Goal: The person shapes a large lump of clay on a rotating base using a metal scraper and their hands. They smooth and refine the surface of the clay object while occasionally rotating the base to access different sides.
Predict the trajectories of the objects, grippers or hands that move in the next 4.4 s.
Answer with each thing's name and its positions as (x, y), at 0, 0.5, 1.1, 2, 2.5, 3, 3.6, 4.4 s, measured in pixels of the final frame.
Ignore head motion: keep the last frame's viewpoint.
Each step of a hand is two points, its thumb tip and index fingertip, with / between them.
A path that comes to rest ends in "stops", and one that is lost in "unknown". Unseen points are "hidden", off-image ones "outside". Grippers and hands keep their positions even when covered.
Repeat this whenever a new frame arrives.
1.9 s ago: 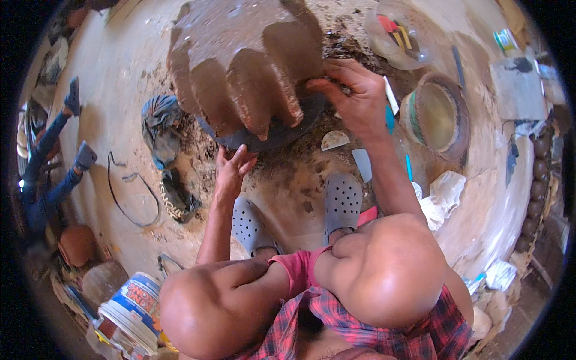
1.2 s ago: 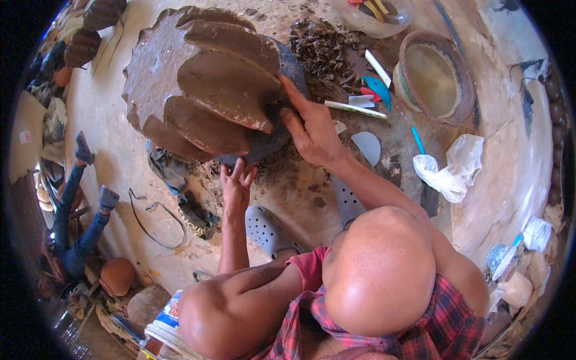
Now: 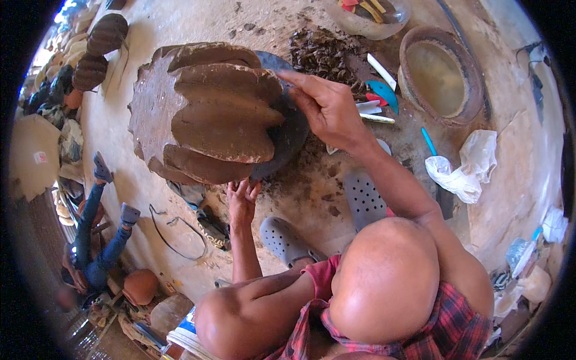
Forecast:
large ribbed brown clay pot: (205, 112) (203, 113) (199, 115) (202, 108) (192, 107) (194, 108) (199, 123) (199, 123)
left hand: (244, 178)/(238, 170) (244, 179)/(239, 172) (254, 172)/(247, 164) (244, 165)/(244, 162) (266, 166)/(261, 164) (268, 167)/(261, 165) stops
right hand: (289, 95)/(283, 74) (307, 84)/(298, 73) (311, 80)/(310, 74) (223, 115)/(218, 101) (239, 96)/(228, 76) (294, 111)/(295, 102) (239, 108)/(249, 103) (259, 111)/(284, 105)

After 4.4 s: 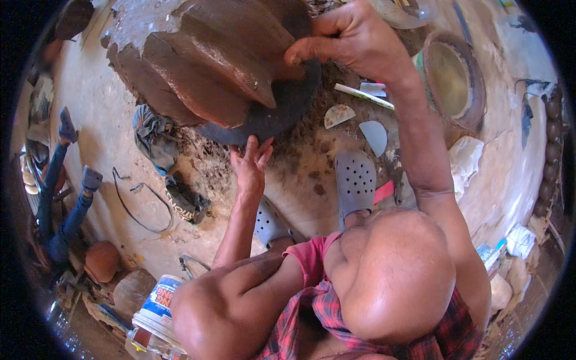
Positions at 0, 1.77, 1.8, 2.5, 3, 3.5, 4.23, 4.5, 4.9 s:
left hand: (252, 137)/(241, 131) (253, 136)/(240, 130) (254, 135)/(240, 129) (252, 135)/(243, 130) (253, 134)/(244, 130) (251, 135)/(241, 130) (245, 137)/(234, 130) (239, 141)/(230, 134) (226, 143)/(220, 135)
right hand: (288, 58)/(312, 60) (295, 41)/(298, 25) (293, 51)/(297, 33) (304, 55)/(309, 43) (313, 66)/(317, 56) (310, 60)/(310, 43) (309, 74)/(311, 67) (291, 84)/(293, 73) (295, 85)/(293, 77)

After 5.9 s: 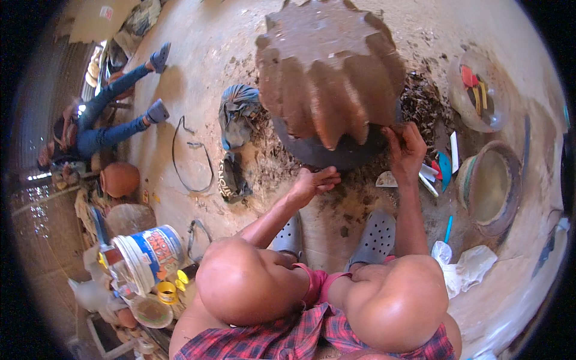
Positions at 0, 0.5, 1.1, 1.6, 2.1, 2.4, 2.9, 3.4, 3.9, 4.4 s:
large ribbed brown clay pot: (328, 70) (322, 65) (319, 74) (317, 78) (315, 92) (315, 92) (315, 92) (315, 92) (315, 92) (317, 86)
left hand: (331, 166)/(332, 165) (290, 143)/(293, 140) (295, 141)/(297, 138) (291, 140)/(293, 139) (290, 140)/(293, 140) (287, 139)/(288, 139) (288, 141)/(286, 138) (289, 146)/(285, 137) (282, 140)/(282, 141) (289, 146)/(291, 146)
right hand: (385, 129)/(390, 125) (338, 86)/(358, 96) (373, 116)/(389, 115) (392, 118)/(391, 112) (359, 116)/(378, 113) (383, 144)/(387, 142) (357, 104)/(377, 103) (362, 137)/(377, 133) (384, 141)/(386, 116) (367, 147)/(371, 122)

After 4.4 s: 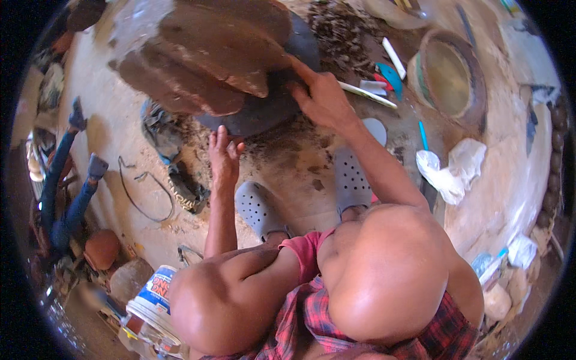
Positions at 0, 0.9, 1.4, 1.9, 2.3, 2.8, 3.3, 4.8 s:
large ribbed brown clay pot: (203, 49) (203, 50) (202, 51) (208, 58) (212, 63) (203, 67) (202, 58) (206, 51)
left hand: (220, 128)/(224, 128) (231, 124)/(230, 118) (232, 124)/(229, 119) (232, 124)/(227, 120) (237, 126)/(230, 123) (241, 128)/(234, 123) (256, 128)/(248, 122) (251, 127)/(256, 122)
right hand: (296, 89)/(289, 63) (272, 72)/(222, 33) (308, 95)/(309, 90) (273, 69)/(216, 41) (302, 103)/(297, 96) (275, 104)/(247, 59) (292, 81)/(282, 72) (291, 81)/(242, 42)

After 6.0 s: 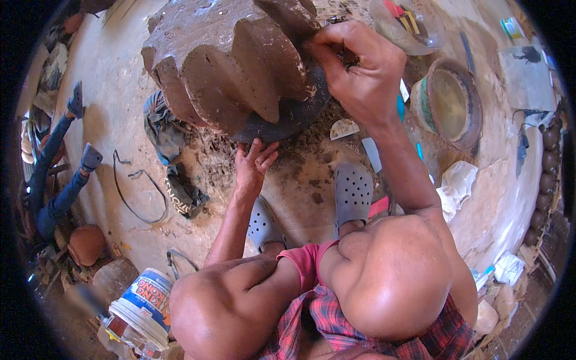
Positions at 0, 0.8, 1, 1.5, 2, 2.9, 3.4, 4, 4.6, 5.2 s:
left hand: (256, 138)/(253, 134) (253, 142)/(249, 134) (255, 141)/(250, 133) (255, 141)/(249, 132) (251, 141)/(247, 133) (243, 142)/(241, 134) (237, 144)/(236, 136) (244, 144)/(241, 136) stops
right hand: (305, 45)/(317, 36) (303, 33)/(327, 22) (309, 54)/(328, 50) (297, 48)/(323, 23) (294, 25)/(345, 3) (291, 71)/(325, 33) (291, 82)/(309, 40) (315, 41)/outside (309, 52)/(328, 25) (320, 75)/(294, 38)

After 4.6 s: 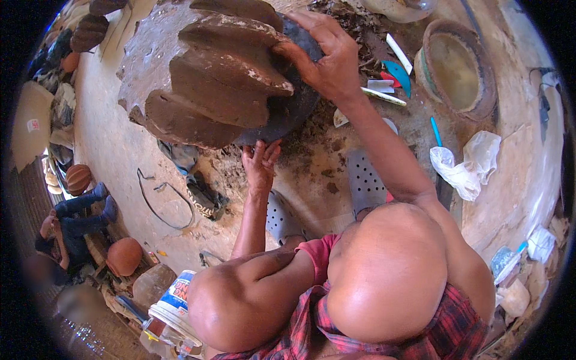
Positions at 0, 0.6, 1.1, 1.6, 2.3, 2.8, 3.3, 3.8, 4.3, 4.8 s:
dark round pottery turntable: (261, 83) (255, 79) (262, 80) (254, 82) (250, 89) (257, 84) (267, 82) stops
left hand: (259, 141)/(254, 132) (255, 143)/(252, 134) (246, 144)/(242, 133) (234, 146)/(235, 137) (228, 155)/(233, 150) (239, 151)/(241, 145) (262, 142)/(264, 134) stops
right hand: (281, 48)/(291, 16) (293, 70)/(249, 44) (310, 102)/(273, 78) (292, 117)/(277, 87) (265, 180)/(244, 141) (279, 140)/(274, 105) (268, 148)/(262, 93) (300, 116)/(302, 103) (291, 123)/(274, 79) (323, 111)/(321, 101)

